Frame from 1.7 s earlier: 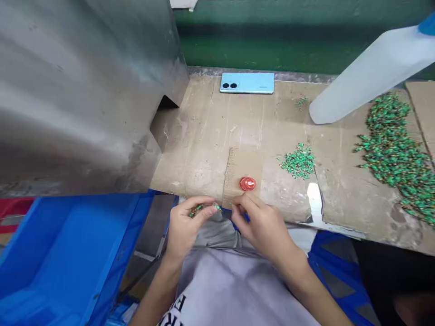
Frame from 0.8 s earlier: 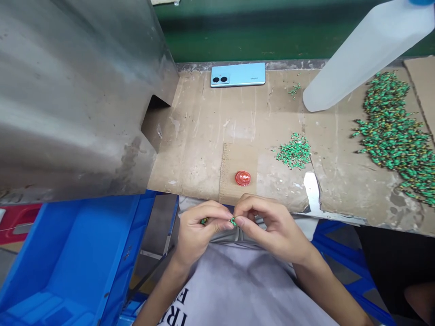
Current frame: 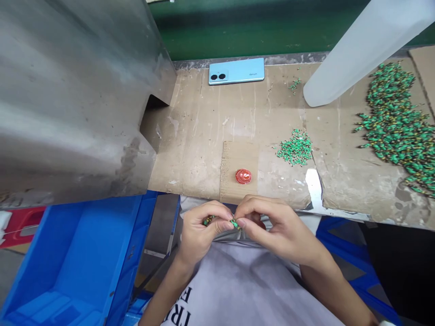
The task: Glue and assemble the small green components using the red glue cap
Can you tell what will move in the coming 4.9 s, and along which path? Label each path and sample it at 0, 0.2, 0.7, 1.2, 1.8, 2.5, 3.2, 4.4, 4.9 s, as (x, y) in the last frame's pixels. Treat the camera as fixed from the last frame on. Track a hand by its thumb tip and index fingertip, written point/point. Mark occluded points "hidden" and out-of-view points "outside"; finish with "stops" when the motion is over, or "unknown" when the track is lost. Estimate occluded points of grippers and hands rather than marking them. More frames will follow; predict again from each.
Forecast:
green and gold beaded component: (234, 223) (233, 224) (234, 225) (233, 223) (236, 230) (237, 225) (243, 231) (235, 241) (239, 236)
left hand: (224, 224)/(218, 223) (221, 223)/(217, 222) (220, 221)/(216, 223) (223, 230)/(212, 223) (224, 228)/(216, 230) (233, 227)/(225, 224) (220, 223)/(231, 232) (213, 224)/(221, 240) (219, 228)/(225, 235)
right hand: (223, 219)/(222, 228) (224, 222)/(220, 229) (218, 231)/(219, 228) (223, 227)/(217, 227) (225, 230)/(219, 237) (229, 225)/(221, 237) (233, 227)/(232, 231) (221, 243)/(234, 249) (226, 235)/(227, 241)

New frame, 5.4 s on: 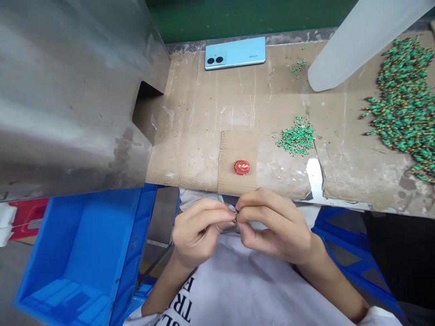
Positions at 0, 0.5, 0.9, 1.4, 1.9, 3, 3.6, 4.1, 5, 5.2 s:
green and gold beaded component: (235, 220) (234, 213) (207, 168) (201, 153) stops
green and gold beaded component: hidden hidden hidden hidden hidden hidden hidden (225, 200) (235, 208) (236, 210)
bunch of green and gold components: hidden (206, 212) (189, 175) hidden hidden (208, 200) hidden hidden (212, 207) (212, 209)
tiny green pin: hidden hidden (260, 196) hidden hidden (249, 167) (249, 167) (249, 165) hidden hidden
left hand: (211, 211)/(222, 220) (218, 209)/(220, 214) (190, 170)/(192, 170) (202, 172)/(211, 178) (220, 198)/(224, 200) (202, 182)/(203, 175) (201, 185)/(204, 192) (211, 194)/(211, 198) (231, 215)/(220, 203) (232, 217)/(223, 210)
right hand: (226, 211)/(222, 225) (228, 210)/(227, 221) (241, 197)/(249, 200) (237, 188)/(245, 191) (228, 196)/(223, 201) (238, 171)/(236, 174) (238, 171)/(235, 175) (237, 171)/(237, 174) (223, 205)/(228, 213) (224, 208)/(228, 214)

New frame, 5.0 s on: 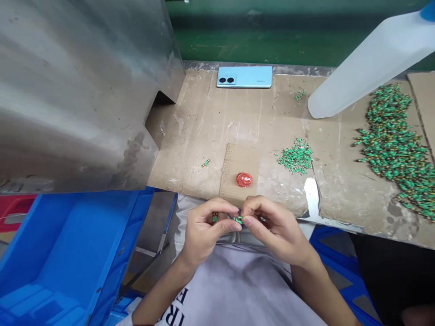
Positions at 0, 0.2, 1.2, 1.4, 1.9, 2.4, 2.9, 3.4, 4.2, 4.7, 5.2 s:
green and gold beaded component: (238, 220) (238, 223) (239, 227) (239, 226) (234, 224) (234, 232) (235, 232) (238, 232) (245, 230) (242, 233) (245, 230)
bunch of green and gold components: (215, 217) (214, 220) (220, 219) (219, 219) (218, 219) hidden hidden hidden hidden (217, 231) (220, 230)
left hand: (233, 227)/(222, 214) (234, 229)/(226, 221) (227, 230)/(220, 224) (226, 227)/(219, 224) (228, 233)/(211, 222) (227, 239)/(201, 225) (230, 240)/(203, 225) (236, 246)/(211, 225) (226, 229)/(236, 223) (223, 231)/(228, 233) (225, 229)/(226, 236)
right hand: (225, 216)/(230, 225) (226, 219)/(229, 226) (229, 229)/(228, 230) (222, 232)/(223, 228) (222, 232)/(225, 229) (223, 237)/(223, 239) (227, 237)/(226, 242) (234, 240)/(227, 244) (236, 234)/(234, 236) (233, 234)/(231, 238) (229, 234)/(235, 235)

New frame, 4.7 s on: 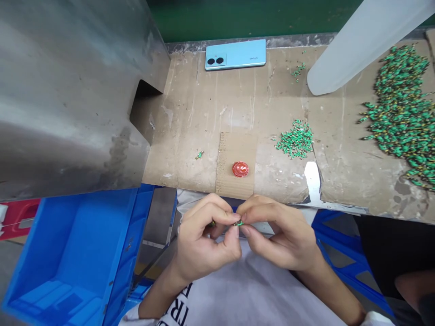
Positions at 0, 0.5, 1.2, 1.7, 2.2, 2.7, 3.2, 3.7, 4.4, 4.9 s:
bunch of green and gold components: (212, 224) (215, 223) (212, 223) (210, 219) (209, 219) (210, 219) (211, 219) (212, 218) (206, 217) (202, 217)
left hand: (219, 223)/(222, 225) (221, 220)/(221, 228) (215, 222)/(213, 229) (230, 232)/(220, 218) (235, 235)/(206, 223) (232, 223)/(196, 221) (238, 231)/(197, 223) (229, 231)/(199, 218) (222, 215)/(194, 217) (223, 208)/(193, 212)
right hand: (228, 225)/(225, 230) (224, 225)/(230, 226) (219, 221)/(227, 219) (229, 223)/(231, 225) (228, 230)/(227, 229) (227, 230)/(227, 231) (228, 229)/(229, 232) (226, 238)/(226, 235) (231, 217)/(228, 227) (230, 209)/(226, 221)

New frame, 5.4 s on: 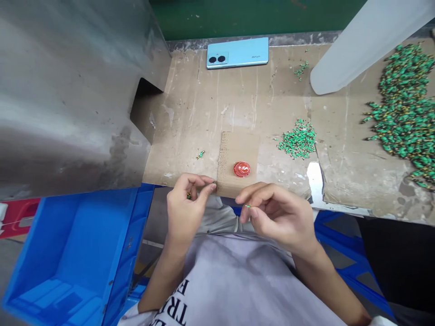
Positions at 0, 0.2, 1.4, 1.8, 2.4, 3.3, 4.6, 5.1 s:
green and gold beaded component: (214, 183) (208, 177) hidden (206, 176) stops
green and gold beaded component: hidden hidden hidden hidden hidden (204, 189) (203, 197) (221, 191)
tiny green pin: (247, 206) hidden hidden hidden hidden (254, 170) (251, 170) (245, 196)
left hand: (198, 183)/(187, 187) (194, 177)/(195, 176) outside outside (222, 210)/(223, 210) (203, 190)/(202, 183) (195, 204)/(194, 196) (215, 194)/(208, 184)

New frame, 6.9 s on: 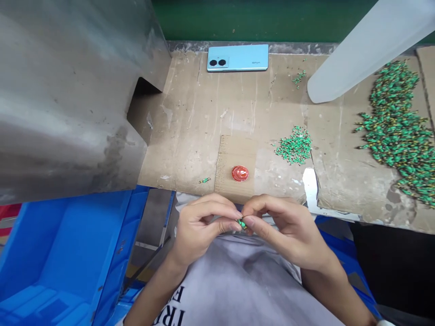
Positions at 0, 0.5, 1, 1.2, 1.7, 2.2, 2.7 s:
green and gold beaded component: (242, 224) (240, 225) (239, 229) (240, 232) (242, 231) (242, 240) (241, 243)
left hand: (234, 225)/(230, 220) (233, 228)/(226, 224) (232, 229)/(225, 229) (230, 231)/(225, 233) (242, 238)/(227, 230) (240, 248)/(217, 248) (228, 239)/(222, 249)
right hand: (228, 217)/(230, 225) (228, 220)/(225, 228) (230, 234)/(227, 238) (229, 235)/(229, 238) (232, 235)/(232, 237) (230, 239)/(229, 245) (231, 242)/(231, 256)

